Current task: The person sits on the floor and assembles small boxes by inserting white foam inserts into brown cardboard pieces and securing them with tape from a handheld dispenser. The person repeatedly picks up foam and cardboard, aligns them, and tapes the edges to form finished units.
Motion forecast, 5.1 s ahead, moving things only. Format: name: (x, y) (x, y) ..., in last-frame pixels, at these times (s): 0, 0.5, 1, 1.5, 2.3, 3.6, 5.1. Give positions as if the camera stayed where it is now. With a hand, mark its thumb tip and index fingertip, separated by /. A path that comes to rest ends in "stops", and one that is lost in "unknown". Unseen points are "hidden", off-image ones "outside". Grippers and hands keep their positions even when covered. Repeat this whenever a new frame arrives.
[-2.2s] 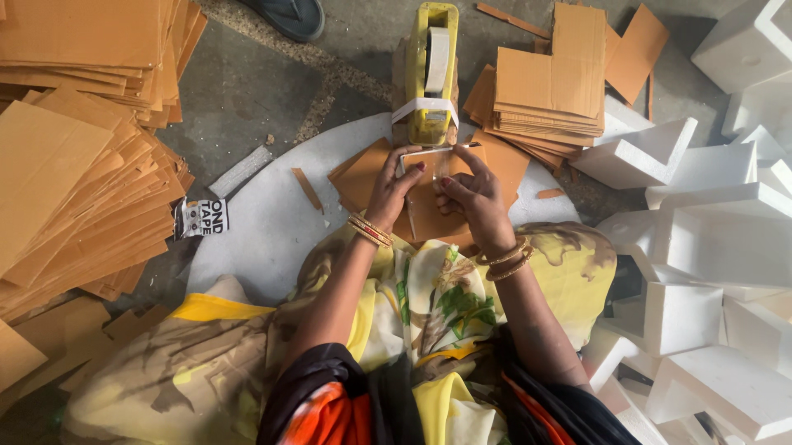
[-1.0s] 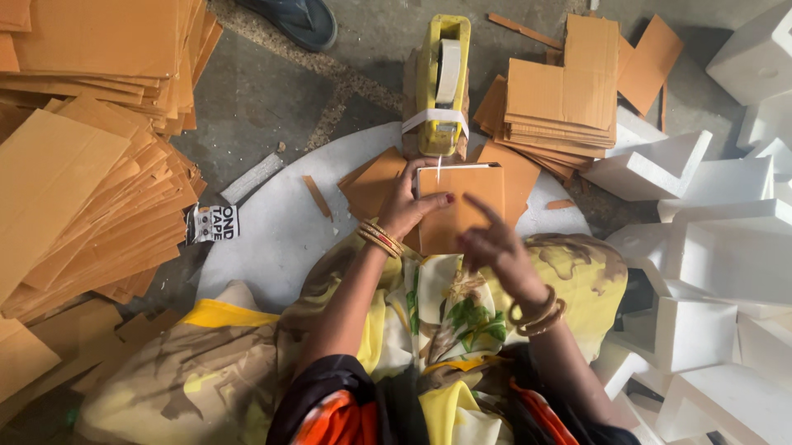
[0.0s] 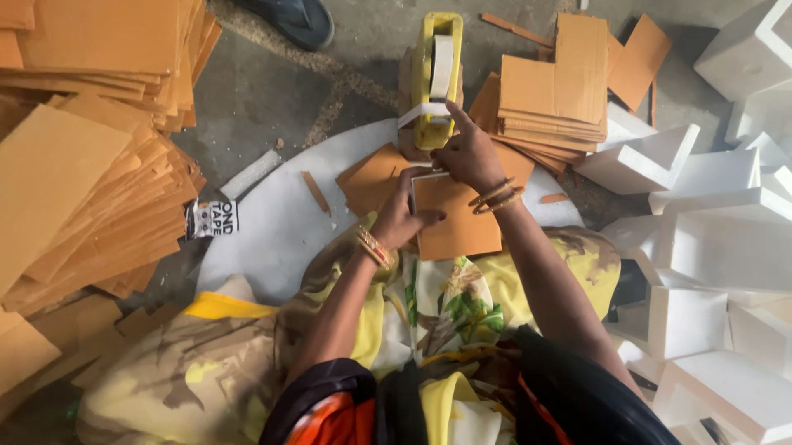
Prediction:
cardboard-covered foam corner: (455, 215) (457, 231) (460, 232) (461, 236) (412, 232) hidden hidden
white foam corner insert: (725, 242) (725, 242) (725, 242) (725, 242) (725, 242) (727, 245) (480, 220)
L-shaped brown cardboard piece: (381, 182) (381, 182) (381, 182) (381, 182) (381, 182) (381, 182) (419, 196)
left hand: (443, 215)/(428, 170) (451, 255)/(437, 208) (450, 266)/(434, 207) (447, 274)/(423, 199) (375, 231)/(373, 186) (378, 201)/(361, 159) (395, 201)/(380, 197)
right hand: (439, 155)/(452, 104) (446, 192)/(453, 132) (455, 210)/(472, 148) (450, 179)/(451, 177) (445, 236)/(454, 221) (746, 255)/outside (509, 221)/(521, 195)

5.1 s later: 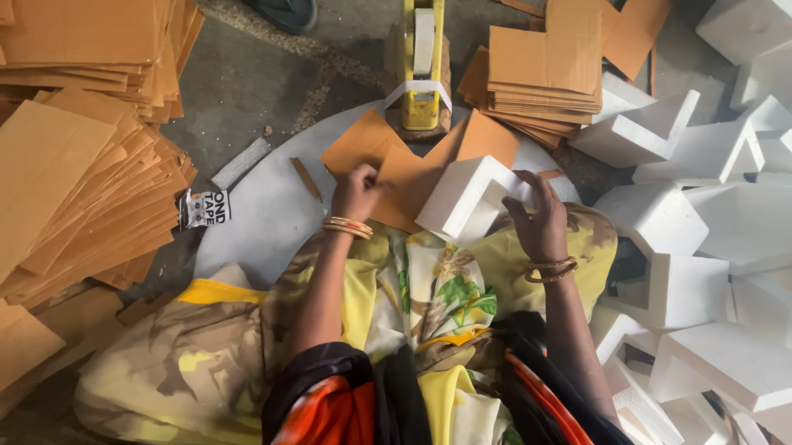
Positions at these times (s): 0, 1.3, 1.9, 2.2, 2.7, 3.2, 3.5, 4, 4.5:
white foam corner insert: (473, 200) (429, 198) (435, 201) (432, 208) (430, 210) (432, 209) (422, 200) (416, 157) (419, 164)
L-shaped brown cardboard piece: (415, 179) (469, 152) (484, 145) (487, 141) (496, 124) (479, 126) (471, 187) (473, 163) (428, 134)
L-shaped brown cardboard piece: (557, 56) (557, 56) (557, 56) (557, 56) (559, 56) (568, 35) (507, 120) (425, 197) (428, 195)
left hand: (391, 185)/(375, 182) (396, 212)/(390, 158) (420, 198)/(410, 145) (412, 200)/(412, 153) (426, 199)/(415, 164) (425, 201)/(415, 166) (419, 187)/(404, 151) (424, 162)/(402, 134) (411, 155)/(399, 138)
right hand: (505, 201)/(517, 173) (452, 198)/(462, 183) (451, 208)/(461, 179) (445, 220)/(456, 192) (512, 126)/(515, 76) (532, 100)/(531, 17) (467, 193)/(514, 109) (403, 231)/(421, 178) (401, 233)/(412, 178)

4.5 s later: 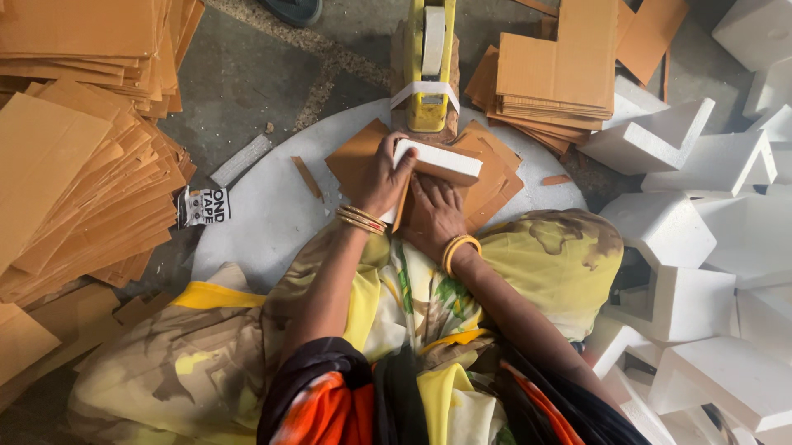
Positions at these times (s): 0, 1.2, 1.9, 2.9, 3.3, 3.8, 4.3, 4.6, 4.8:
white foam corner insert: (423, 163) (399, 156) (408, 156) (417, 153) (418, 152) (416, 153) (421, 171) (433, 209) (433, 202)
L-shaped brown cardboard piece: (439, 147) (412, 137) hidden hidden hidden hidden (421, 156) (428, 179) (428, 173)
L-shaped brown cardboard piece: (433, 198) (422, 185) (423, 189) (425, 193) (429, 190) (427, 189) (429, 203) (441, 230) (442, 227)
left hand: (416, 154)/(403, 135) (406, 163)/(381, 141) (410, 165)/(400, 139) (419, 162)/(411, 136) (418, 163)/(412, 136) (418, 164)/(411, 136) (422, 180)/(419, 151) (425, 217)/(428, 193) (422, 213)/(427, 189)
right hand: (403, 232)/(416, 177) (394, 228)/(395, 174) (413, 221)/(410, 186) (436, 169)/(433, 171) (429, 164)/(454, 157) (438, 125)/(456, 83) (441, 144)/(454, 97) (440, 171)/(458, 117) (439, 152)/(452, 112)

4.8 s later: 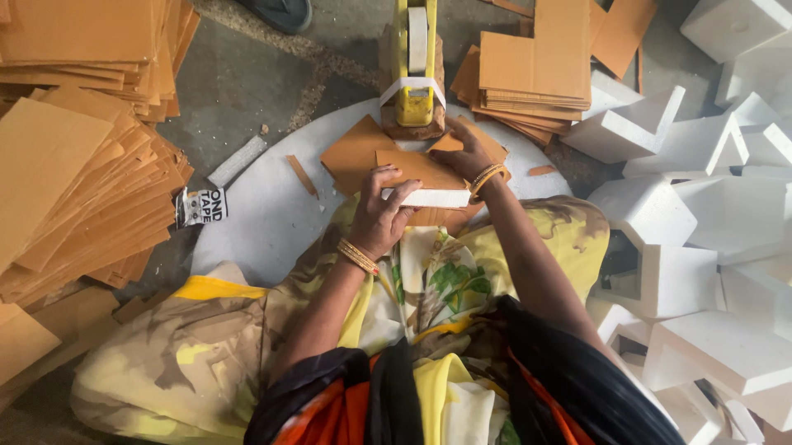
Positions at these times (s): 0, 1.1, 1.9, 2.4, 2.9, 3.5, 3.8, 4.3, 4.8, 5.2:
white foam corner insert: (424, 198) (406, 151) (403, 151) (404, 146) (408, 144) (408, 148) (407, 153) (413, 160) (426, 199) (424, 202)
L-shaped brown cardboard piece: (418, 169) (414, 136) hidden hidden hidden hidden hidden hidden (416, 171) (420, 172)
L-shaped brown cardboard piece: (433, 216) (416, 193) (413, 188) (417, 187) (417, 186) (419, 186) (418, 190) (421, 196) (434, 218) (427, 219)
left hand: (415, 207)/(418, 182) (415, 160)/(392, 132) (406, 159)/(394, 133) (408, 155)/(396, 134) (408, 150)/(399, 129) (404, 159)/(400, 132) (405, 165)/(402, 136) (409, 171)/(412, 142) (408, 206)/(423, 184) (405, 206)/(417, 184)
right hand: (429, 150)/(439, 112) (428, 168)/(434, 141) (439, 117)/(434, 107) (428, 150)/(428, 153) (422, 155)/(435, 161) (446, 131)/(452, 99) (422, 121)/(429, 86) (427, 135)/(433, 93) (435, 176)/(434, 129) (438, 146)/(440, 129)

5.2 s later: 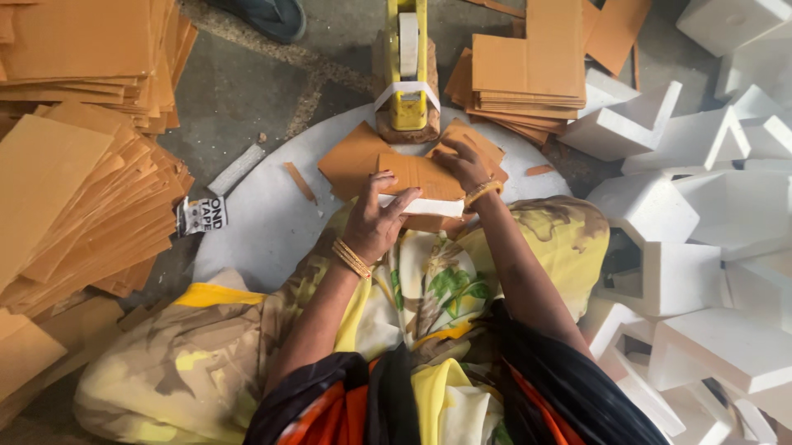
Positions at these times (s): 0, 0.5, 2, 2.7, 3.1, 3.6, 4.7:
white foam corner insert: (423, 205) (405, 152) (399, 153) (406, 146) (408, 150) (407, 153) (424, 202)
L-shaped brown cardboard piece: (418, 176) (387, 161) hidden hidden hidden hidden (418, 174)
L-shaped brown cardboard piece: (427, 222) (427, 191) (411, 194) (413, 188) (416, 191) (418, 191) (428, 219)
left hand: (404, 210)/(414, 188) (404, 210)/(366, 177) (401, 165)/(392, 137) (408, 157)/(399, 132) (407, 159)/(400, 134) (404, 163)/(399, 136) (407, 212)/(413, 184)
right hand: (436, 149)/(438, 132) (442, 169)/(446, 139) (420, 159)/(423, 134) (427, 169)/(427, 172) (420, 159)/(432, 165) (446, 132)/(451, 99) (423, 152)/(442, 111)

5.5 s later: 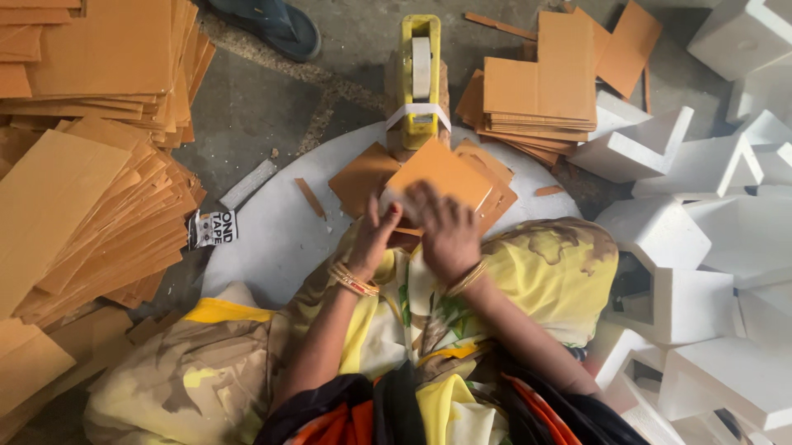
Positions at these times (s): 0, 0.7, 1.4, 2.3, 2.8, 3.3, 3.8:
white foam corner insert: (427, 200) (425, 220) (445, 207) (441, 208) (439, 211) (449, 226) (448, 234)
L-shaped brown cardboard piece: (439, 183) (425, 211) (447, 201) (444, 202) (441, 207) (452, 223) (453, 230)
left hand: (393, 208)/(378, 183) (393, 202)/(388, 186) (424, 181)/(423, 167) (435, 198)/(422, 167) (431, 210)/(418, 169) (438, 230)/(425, 185) (451, 259)/(440, 213)
right hand: (434, 227)/(415, 185) (434, 122)/(431, 124) (445, 198)/(440, 189) (450, 198)/(462, 152) (428, 147)/(445, 102) (433, 165)/(438, 113) (448, 201)/(454, 141)

